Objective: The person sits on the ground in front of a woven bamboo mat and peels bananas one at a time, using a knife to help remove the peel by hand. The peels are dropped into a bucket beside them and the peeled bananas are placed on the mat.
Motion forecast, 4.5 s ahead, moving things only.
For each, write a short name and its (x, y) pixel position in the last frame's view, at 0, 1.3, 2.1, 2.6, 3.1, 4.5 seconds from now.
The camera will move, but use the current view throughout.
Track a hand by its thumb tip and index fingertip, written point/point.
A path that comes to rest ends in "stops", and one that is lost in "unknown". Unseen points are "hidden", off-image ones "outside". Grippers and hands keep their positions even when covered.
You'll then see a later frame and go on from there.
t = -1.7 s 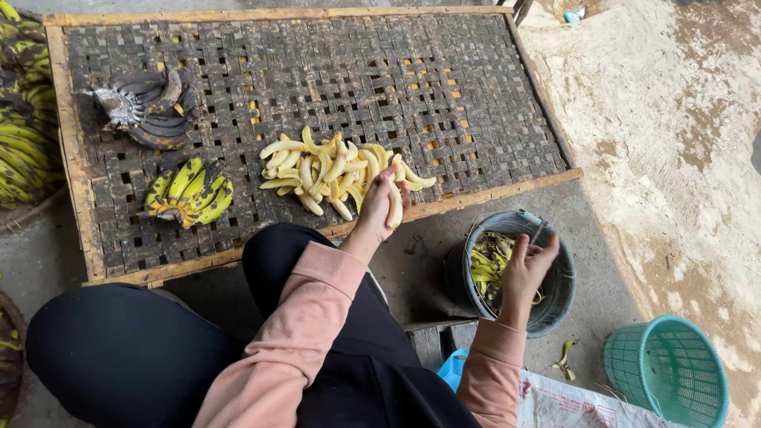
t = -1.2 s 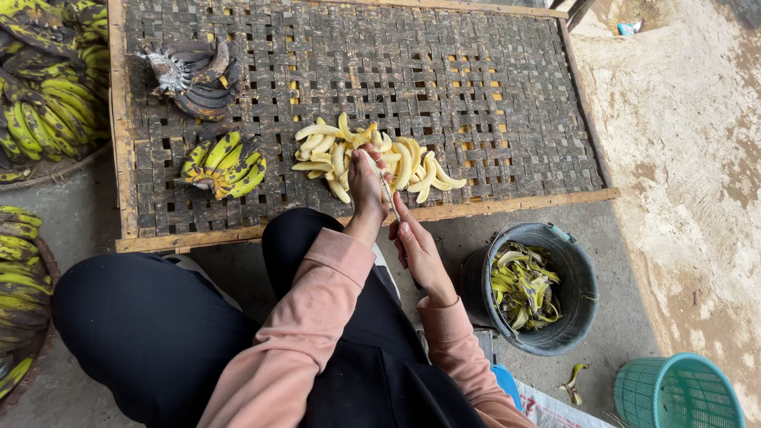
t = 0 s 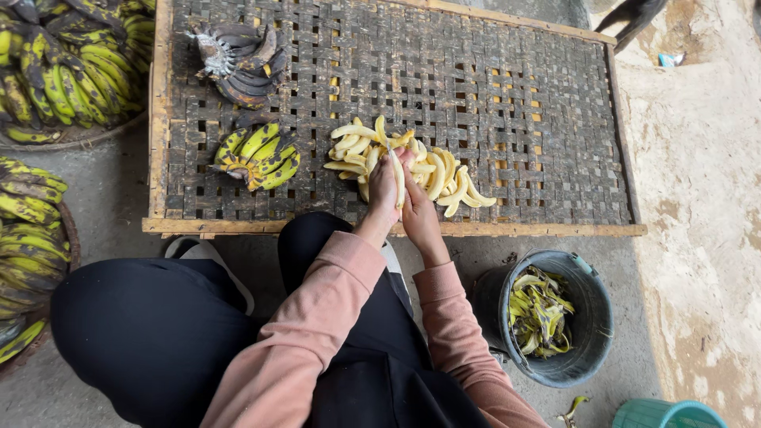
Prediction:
kitchen knife: hidden (491, 222) (536, 277) (532, 262) (511, 260) (593, 268)
peeled banana: (397, 178) (338, 181) stops
small banana: hidden (447, 166) (464, 186) (496, 194) (498, 200) (485, 219)
left hand: (385, 149)/(402, 144) (443, 171)/(445, 151) (463, 185)/(466, 167) (494, 205)/(507, 195) (496, 215)/(505, 206) (493, 220)/(494, 208)
right hand: (402, 189)/(406, 161) (494, 219)/(507, 189) (562, 272)/(538, 264) (538, 273)/(555, 250) (519, 250)/(519, 224) (560, 267)/(571, 261)

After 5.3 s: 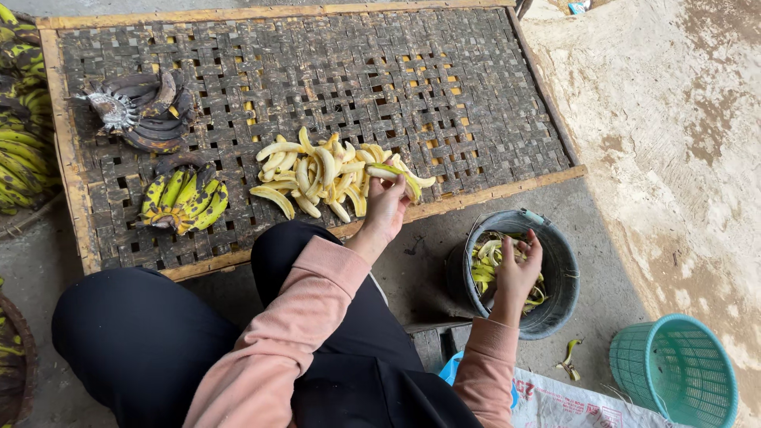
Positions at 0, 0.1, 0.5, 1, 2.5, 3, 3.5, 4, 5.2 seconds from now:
kitchen knife: (496, 233) (491, 236) (473, 202) (502, 233) (391, 126) (306, 181) (300, 176) hidden (393, 177)
small banana: (396, 178) (408, 184) (419, 187) (443, 192) (335, 141) (298, 158) (287, 162) (293, 164) (241, 205)
left hand: (402, 175)/(391, 159) (418, 185)/(404, 167) (434, 201)/(433, 185) (434, 197)/(444, 189) (324, 115)/(335, 105) (271, 123)/(281, 116) (257, 132)/(273, 132) (274, 140)/(291, 132) (187, 138)/(195, 133)
right hand: (504, 236)/(522, 228) (467, 234)/(484, 218) (461, 195)/(456, 198) (482, 230)/(492, 219) (407, 104)/(378, 106) (322, 194)/(313, 163) (316, 194)/(307, 169) (302, 174)/(294, 147) (393, 187)/(408, 154)

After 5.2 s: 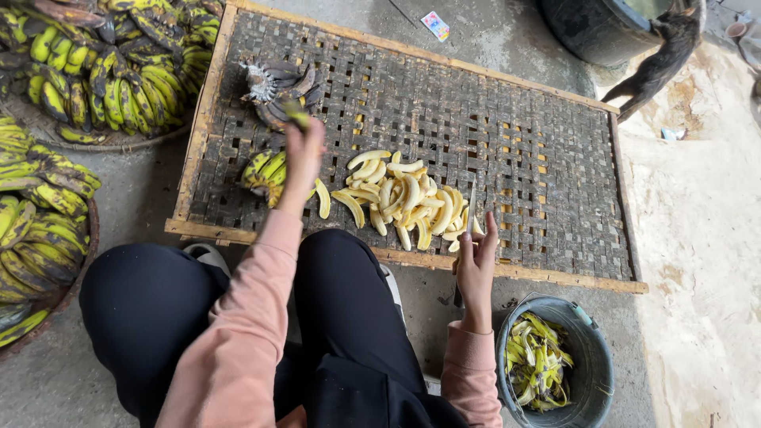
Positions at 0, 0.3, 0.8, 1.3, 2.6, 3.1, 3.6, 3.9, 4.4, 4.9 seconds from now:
kitchen knife: (468, 226) (493, 249) (537, 290) (541, 324) (579, 291) (587, 345) (553, 311) (619, 313) (626, 351) (582, 313)
small banana: (297, 115) (481, 214) (524, 255) (512, 271) (551, 279) (517, 262) (530, 287) (533, 298) (535, 294) (556, 302)
left hand: (312, 129)/(318, 127) (465, 212)/(482, 202) (518, 262)/(529, 245) (512, 241)/(524, 263) (540, 279)/(548, 278) (507, 238)/(526, 245) (541, 262)/(542, 269) (545, 298)/(543, 292) (538, 299)/(534, 297) (553, 311)/(554, 306)
right hand: (466, 235)/(490, 211) (502, 247)/(522, 219) (561, 283)/(528, 275) (536, 342)/(569, 324) (554, 283)/(555, 283) (559, 330)/(574, 337) (536, 300)/(533, 301) (583, 312)/(588, 307) (603, 347)/(611, 346) (567, 301)/(560, 301)

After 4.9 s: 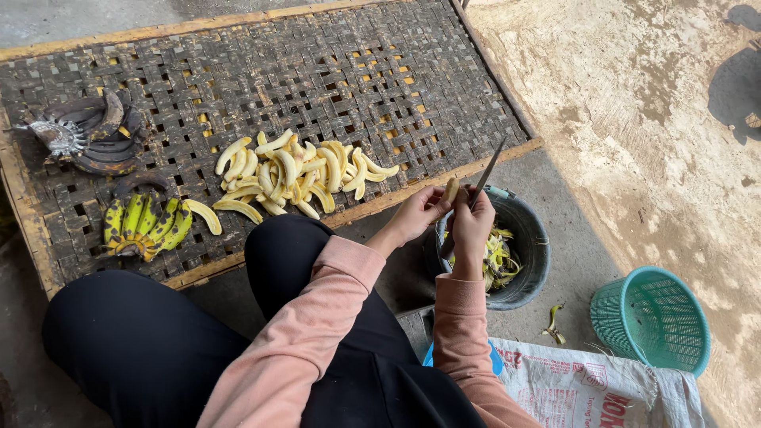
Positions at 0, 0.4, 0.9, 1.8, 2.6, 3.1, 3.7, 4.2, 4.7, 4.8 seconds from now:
kitchen knife: (478, 190) (521, 215) (396, 214) (305, 179) (296, 131) (350, 155) (394, 172) (467, 209) (499, 234) (486, 210)
small banana: (449, 193) (443, 191) (363, 172) (312, 185) (198, 206) (204, 214) stops
small banana: hidden hidden hidden hidden hidden (142, 216) (359, 153) (440, 200) (423, 175) (430, 179)
yellow-green banana bunch: (146, 226) (146, 226) (146, 226) (146, 226) (146, 226) (131, 221) stops
left hand: (454, 201)/(456, 196) (443, 199)/(446, 176) (339, 142)/(353, 143) (292, 152)/(301, 154) (220, 216)/(183, 191) (155, 223)/(126, 221) (360, 164)/(365, 147) (434, 208)/(445, 191) (414, 170)/(424, 160) (427, 177)/(432, 163)
right hand: (461, 186)/(457, 190) (504, 207)/(508, 202) (399, 220)/(401, 190) (319, 196)/(310, 170) (316, 145)/(297, 103) (358, 176)/(363, 137) (396, 181)/(398, 143) (480, 194)/(456, 215) (497, 222)/(506, 215) (486, 208)/(493, 195)

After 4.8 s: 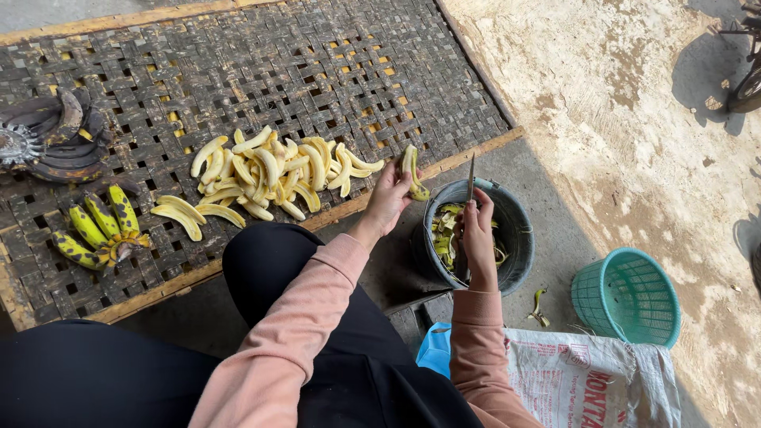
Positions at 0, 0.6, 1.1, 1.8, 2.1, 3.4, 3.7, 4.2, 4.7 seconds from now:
kitchen knife: (468, 202) (463, 175) (473, 171) (465, 183) (451, 173) (506, 176) (433, 177) (417, 172) (482, 215)
small banana: (413, 174) (408, 170) (417, 186) (403, 165) (413, 173) (404, 166) (402, 163) (391, 170) (370, 168)
left hand: (410, 172)/(414, 158) (409, 169)/(415, 162) (422, 179)/(421, 162) (412, 162)/(408, 150) (419, 172)/(422, 166) (394, 155)/(410, 145) (387, 152)/(408, 143) (378, 154)/(389, 153) (349, 138)/(366, 137)
right hand: (468, 201)/(474, 187) (444, 174)/(443, 177) (445, 188)/(454, 173) (447, 176)/(447, 170) (432, 163)/(428, 170) (479, 186)/(500, 168) (425, 188)/(431, 183) (410, 189)/(417, 182) (463, 214)/(481, 203)

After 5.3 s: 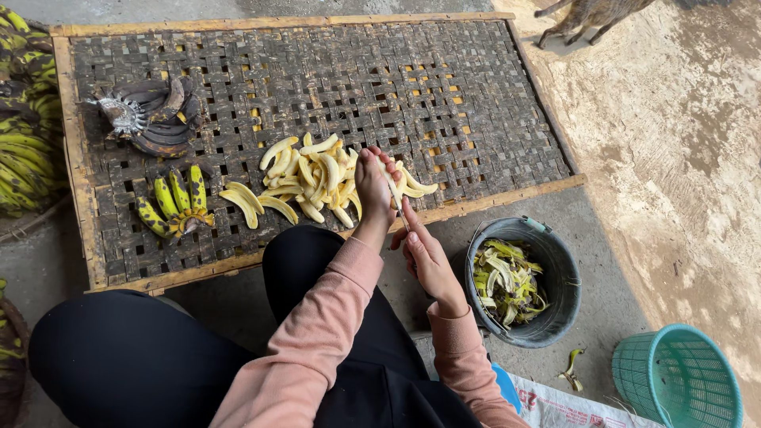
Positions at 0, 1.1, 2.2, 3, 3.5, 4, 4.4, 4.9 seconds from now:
kitchen knife: (396, 200) (354, 169) (389, 167) (452, 188) (516, 280) (534, 254) (461, 221) (551, 256)
small banana: (388, 181) (345, 170) (307, 166) stops
small banana: (152, 219) (152, 219) (123, 219) (333, 196) (458, 182) (451, 198) (446, 210) (495, 257)
left hand: (364, 150)/(378, 153) (316, 134)/(339, 132) (143, 194)/(136, 197) (438, 196)/(441, 185) (453, 181)/(461, 167) (460, 189)/(461, 193) (464, 201)/(464, 205) (488, 258)/(508, 250)
right hand: (410, 233)/(406, 201) (356, 184)/(358, 146) (389, 191)/(406, 157) (455, 210)/(469, 187) (534, 264)/(518, 261) (524, 247)/(547, 240) (464, 242)/(480, 211) (560, 248)/(549, 238)

